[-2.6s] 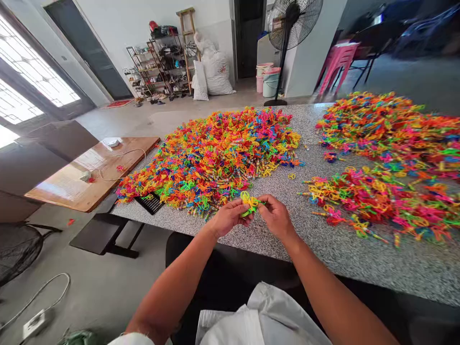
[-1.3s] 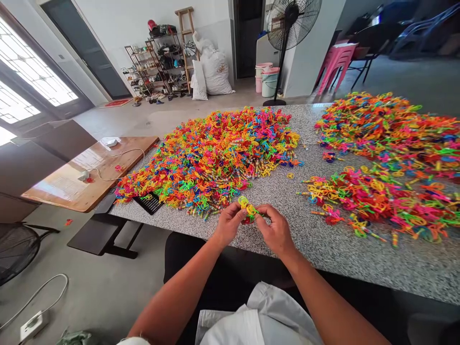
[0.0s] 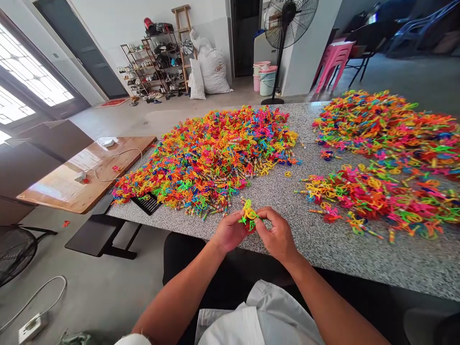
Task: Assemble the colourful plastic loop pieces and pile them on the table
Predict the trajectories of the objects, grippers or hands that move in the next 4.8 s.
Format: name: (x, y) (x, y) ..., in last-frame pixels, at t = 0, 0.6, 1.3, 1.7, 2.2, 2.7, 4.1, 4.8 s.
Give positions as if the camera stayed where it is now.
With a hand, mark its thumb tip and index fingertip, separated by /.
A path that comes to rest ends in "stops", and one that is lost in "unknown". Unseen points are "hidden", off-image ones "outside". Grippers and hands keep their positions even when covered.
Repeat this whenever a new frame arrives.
yellow and green plastic loop bunch: (249, 214) (233, 208) (231, 209) (243, 221) (244, 224) (251, 220) (256, 204) (259, 210)
left hand: (245, 212)/(249, 215) (236, 211)/(231, 214) (234, 212)/(229, 214) (245, 227)/(242, 227) (245, 223)/(241, 227) (250, 222)/(248, 222) (258, 203)/(254, 205) (259, 210)/(258, 215)
right hand: (257, 218)/(255, 220) (262, 197)/(262, 196) (248, 200)/(248, 200) (251, 215)/(249, 217) (253, 222)/(249, 220) (260, 219)/(257, 217) (264, 209)/(262, 206) (267, 214)/(265, 211)

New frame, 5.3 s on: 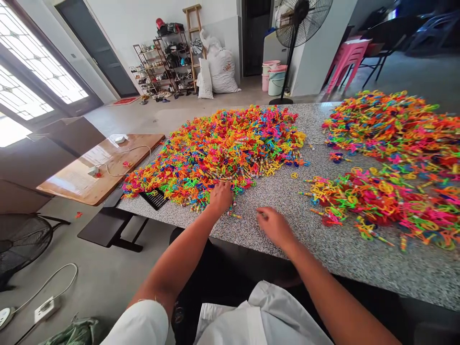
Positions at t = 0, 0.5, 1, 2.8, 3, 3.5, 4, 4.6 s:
green, blue and pink plastic loop bunch: hidden (240, 194) (250, 196) (258, 206) (258, 206) (262, 201) (252, 201) (251, 204)
left hand: (232, 193)/(230, 187) (232, 192)/(232, 184) (246, 201)/(248, 187) (252, 201)/(254, 199) (251, 205)/(255, 203) (248, 215)/(254, 215) (253, 200)/(254, 203) (251, 203)/(249, 202)
right hand: (258, 214)/(256, 211) (250, 209)/(251, 211) (257, 199)/(259, 199) unknown

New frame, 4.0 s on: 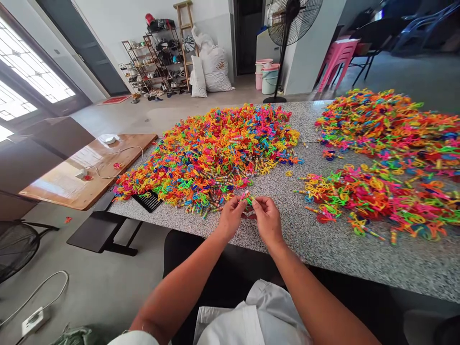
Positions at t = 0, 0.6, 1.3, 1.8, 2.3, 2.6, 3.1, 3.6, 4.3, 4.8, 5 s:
green, blue and pink plastic loop bunch: (248, 200) (248, 204) (248, 213) (248, 216) (248, 216) (246, 217) (249, 217) (241, 226) (209, 224) (232, 212) (239, 216)
left hand: (249, 200)/(250, 202) (247, 203)/(246, 202) (246, 210)/(244, 207) (247, 211)/(244, 212) (250, 211)/(247, 214) (250, 212)/(247, 214) (253, 214)/(252, 216) (246, 227)/(245, 232) (216, 220)/(217, 221) (233, 210)/(233, 210) (241, 211)/(239, 214)
right hand: (256, 200)/(256, 200) (261, 207)/(262, 205) (260, 215)/(258, 212) (260, 218)/(258, 214) (259, 220)/(259, 216) (258, 221)/(252, 214) (259, 220)/(254, 213) (251, 234)/(244, 228) (281, 175)/(283, 173) (249, 209)/(246, 204) (249, 217)/(246, 210)

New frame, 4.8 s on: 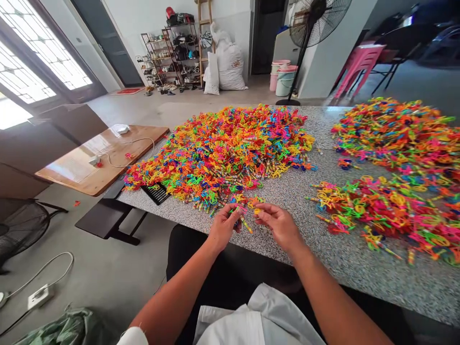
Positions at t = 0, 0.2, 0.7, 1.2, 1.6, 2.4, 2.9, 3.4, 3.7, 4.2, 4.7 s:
green, blue and pink plastic loop bunch: (241, 213) (248, 217) (252, 218) (254, 219) (256, 220) (256, 222) (257, 224) (257, 223) (257, 222) (262, 229) (258, 230)
left hand: (243, 210)/(241, 211) (251, 212)/(248, 215) (256, 212)/(251, 215) (259, 214)/(254, 217) (262, 216)/(256, 218) (260, 218)/(256, 220) (263, 220)/(258, 220) (265, 220)/(261, 222) (265, 222)/(261, 221) (259, 232)/(268, 228) (264, 235)/(262, 229)
right hand: (259, 211)/(256, 206) (259, 219)/(255, 212) (267, 216)/(267, 214) (265, 217)/(264, 216) (268, 215)/(266, 216) (266, 216)/(265, 218) (265, 218)/(260, 218) (264, 224)/(264, 219) (265, 224)/(265, 223) (269, 231)/(272, 221) (269, 234)/(268, 227)

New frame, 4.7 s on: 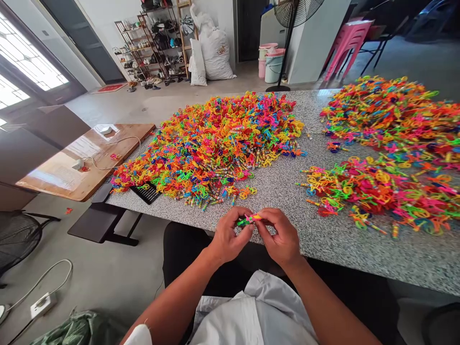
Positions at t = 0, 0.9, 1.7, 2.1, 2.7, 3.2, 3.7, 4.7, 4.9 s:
green, blue and pink plastic loop bunch: (248, 220) (244, 217) (244, 217) (244, 218) (248, 227) (249, 233) (278, 208) hidden hidden
left hand: (253, 224)/(252, 219) (248, 217)/(247, 216) (250, 218)/(247, 215) (253, 223)/(248, 217) (255, 229)/(253, 222) (260, 237)/(260, 227) (253, 219)/(251, 208) (223, 199)/(221, 202) (230, 204)/(227, 207)
right hand: (259, 223)/(257, 216) (256, 221)/(252, 216) (257, 221)/(254, 216) (259, 223)/(256, 217) (266, 231)/(260, 221) (266, 235)/(262, 225) (294, 207)/(291, 205) (245, 182)/(240, 178) (248, 186)/(246, 186)

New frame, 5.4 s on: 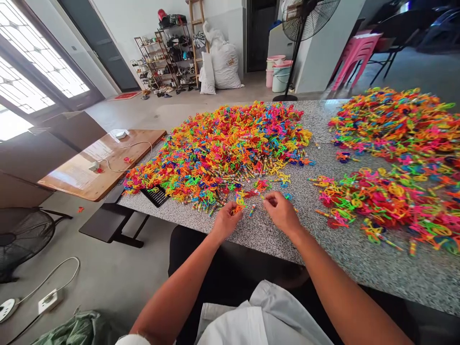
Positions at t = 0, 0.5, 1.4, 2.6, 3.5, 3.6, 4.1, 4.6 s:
orange and yellow plastic loop piece: (241, 200) (253, 219) (254, 228) hidden hidden hidden hidden hidden
green and blue plastic loop piece: (288, 196) (288, 196) (288, 196) (299, 191) hidden hidden hidden hidden
red-pink plastic loop piece: (260, 185) (260, 185) (260, 185) (260, 185) (256, 187) (256, 187) (232, 199) (235, 201)
left hand: (245, 211)/(240, 212) (256, 227)/(248, 225) (256, 229)/(251, 232) (245, 209)/(244, 205) (259, 195)/(257, 192) (257, 197)/(255, 193) (236, 198)/(231, 198) (240, 202)/(236, 203)
right hand: (263, 202)/(263, 201) (267, 215)/(265, 215) (269, 224)/(265, 223) (303, 197)/(304, 196) (300, 185)/(301, 187) (290, 182)/(289, 183) (258, 172)/(263, 176) unknown

